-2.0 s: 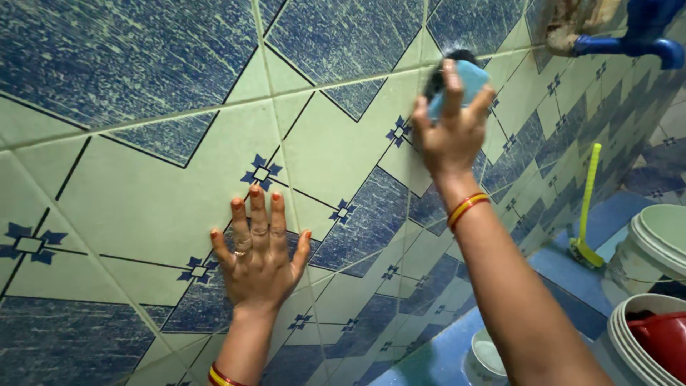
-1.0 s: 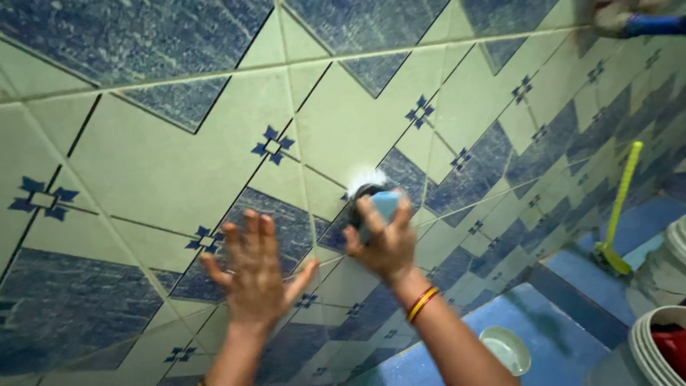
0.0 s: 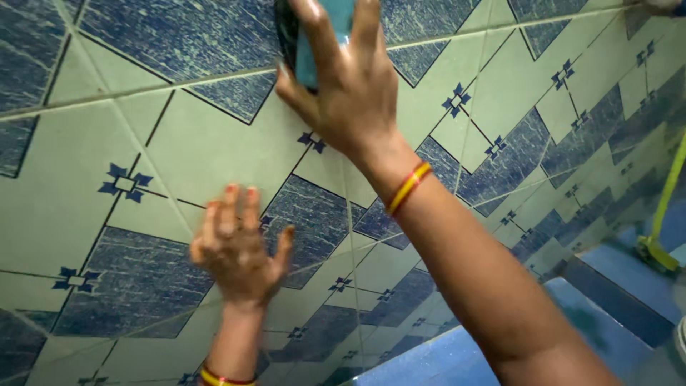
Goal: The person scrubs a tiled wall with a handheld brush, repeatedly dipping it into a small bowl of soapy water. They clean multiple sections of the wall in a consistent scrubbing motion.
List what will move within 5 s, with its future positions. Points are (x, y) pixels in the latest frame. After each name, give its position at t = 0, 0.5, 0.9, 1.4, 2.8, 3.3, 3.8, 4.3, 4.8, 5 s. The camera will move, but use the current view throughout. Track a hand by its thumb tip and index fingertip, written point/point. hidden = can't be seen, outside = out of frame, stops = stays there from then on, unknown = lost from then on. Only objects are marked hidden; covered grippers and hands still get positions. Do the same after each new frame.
blue and black scrub brush with white bristles: (316, 32) (269, 15) (252, 139) (196, 116) outside (124, 87) outside (353, 88) (457, 71) (547, 65)
left hand: (286, 223)/(243, 189) (213, 220)/(160, 194) (211, 220)/(158, 192) (219, 214)/(167, 187) (198, 211)/(165, 190) (212, 210)/(155, 187) (213, 211)/(156, 190) (249, 195)/(197, 169) (324, 202)/(293, 166) (327, 207)/(296, 168)
right hand: (287, 82)/(296, 14) (272, 71)/(240, 32) (259, 148)/(219, 132) (213, 136)/(164, 117) outside (149, 111)/(86, 88) (460, 25)/outside (323, 118)/(334, 77) (419, 95)/(444, 53) (508, 81)/(550, 44)

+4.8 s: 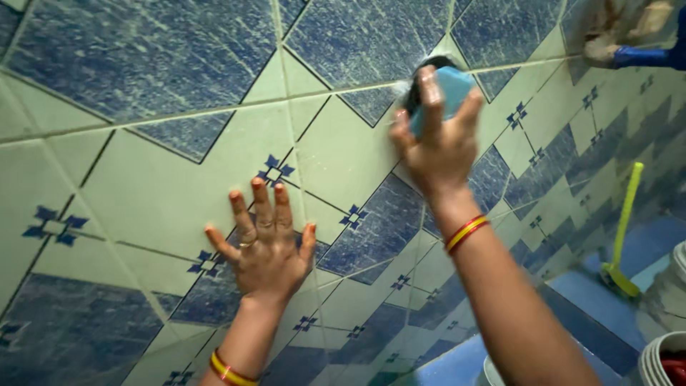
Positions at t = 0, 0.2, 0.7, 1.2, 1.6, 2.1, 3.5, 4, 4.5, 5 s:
blue and black scrub brush with white bristles: (439, 94) (523, 91) (466, 212) (454, 213) (471, 250) (422, 243) (469, 220) (452, 187) (371, 84) (492, 54)
left hand: (309, 221)/(278, 185) (312, 226)/(281, 187) (310, 225)/(281, 187) (322, 243)/(295, 206) (356, 280)/(329, 241) (362, 305)/(377, 269) (346, 276)/(301, 217) (352, 276)/(307, 226) (360, 271)/(313, 226) (360, 255)/(315, 201)
right hand: (403, 116)/(427, 78) (487, 105)/(525, 71) (435, 213)/(468, 194) (425, 218)/(458, 199) (455, 239)/(487, 233) (398, 249)/(428, 229) (449, 214)/(485, 203) (427, 188)/(463, 165) (334, 99)/(381, 52) (509, 42)/(566, 17)

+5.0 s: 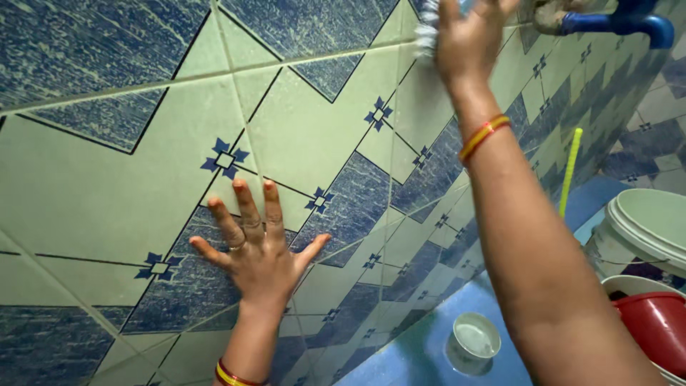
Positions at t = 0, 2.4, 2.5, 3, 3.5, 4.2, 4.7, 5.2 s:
blue and black scrub brush with white bristles: (445, 16) outside (510, 30) outside outside outside (132, 140) outside
left hand: (325, 239)/(269, 184) (329, 217)/(273, 154) (330, 216)/(275, 155) (332, 217)/(277, 154) (238, 216)/(164, 158) (231, 244)/(176, 185) (237, 259)/(173, 205) (264, 199)/(200, 155)
right hand: (461, 2)/outside outside (494, 25)/(543, 1) outside outside (197, 62)/(143, 24) (189, 158)/(137, 153) (254, 50)/outside

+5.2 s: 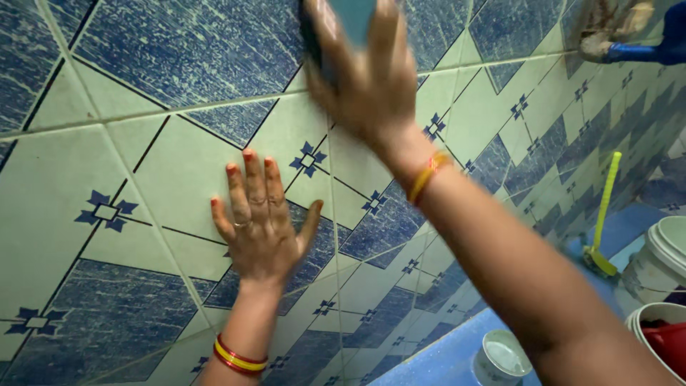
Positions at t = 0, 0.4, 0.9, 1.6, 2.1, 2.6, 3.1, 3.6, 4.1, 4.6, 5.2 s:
blue and black scrub brush with white bristles: (341, 27) (348, 97) (425, 29) (449, 268) (432, 379) outside outside outside outside outside outside
left hand: (315, 202)/(268, 160) (326, 199)/(275, 160) (333, 206)/(278, 161) (427, 315)/(411, 268) (419, 365)/(409, 325) (412, 374)/(406, 337) (425, 378)/(421, 344) (430, 380)/(428, 353) (436, 368)/(435, 341) (429, 359)/(429, 331) (377, 325)/(393, 296)
right hand: (323, 74)/(322, 30) (327, 126)/(318, 88) (416, 28)/outside (423, 267)/(459, 250) (413, 384)/(439, 362) (473, 353)/(474, 359) (465, 369)/(466, 373) (468, 363)/(468, 366) (512, 217)/(502, 212) (481, 137)/(505, 142) (437, 281)/(421, 279)

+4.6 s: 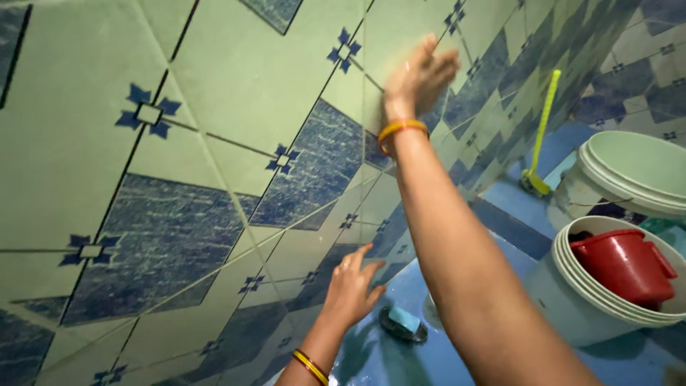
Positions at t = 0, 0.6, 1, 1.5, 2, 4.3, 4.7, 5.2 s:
blue and black scrub brush with white bristles: (403, 323) (396, 325) (392, 326) (386, 328) (377, 231) outside (381, 72) outside
left hand: (382, 291)/(381, 264) (330, 265)/(343, 233) (322, 266)/(344, 237) (325, 276)/(343, 245) (280, 225)/(235, 175) (213, 204)/(131, 180) (297, 224)/(261, 193) (321, 247)/(308, 197)
right hand: (428, 46)/(456, 53) (395, 217)/(381, 218) (370, 274)/(383, 267) (383, 331)/(392, 310) (380, 221)/(392, 224) outside (365, 90)/(400, 54) (403, 10)/outside

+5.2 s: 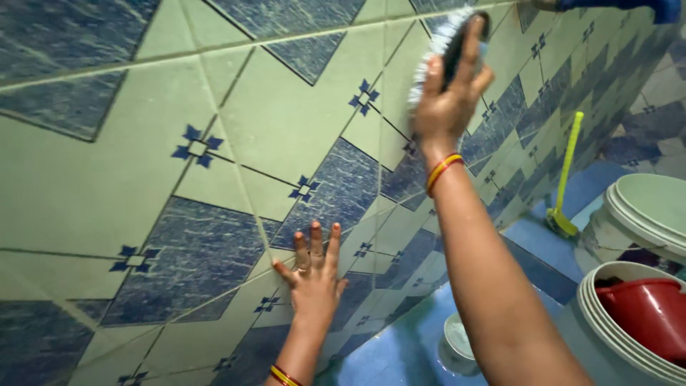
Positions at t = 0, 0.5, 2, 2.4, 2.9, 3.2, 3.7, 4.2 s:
blue and black scrub brush with white bristles: (456, 56) (415, 229) (454, 330) (453, 327) (445, 182) (324, 237) (437, 221) (376, 250)
left hand: (345, 277)/(336, 229) (343, 278)/(334, 230) (366, 288)/(392, 256) (363, 290)/(388, 257) (343, 257)/(329, 207) (304, 264)/(252, 220) (301, 268)/(257, 233) (302, 264)/(257, 229)
right hand: (433, 63)/(474, 35) (403, 230)/(437, 219) (449, 341)/(455, 339) (449, 335)/(456, 336) (439, 185)/(462, 164) (304, 257)/(326, 226) (434, 216)/(463, 214) (366, 250)/(400, 241)

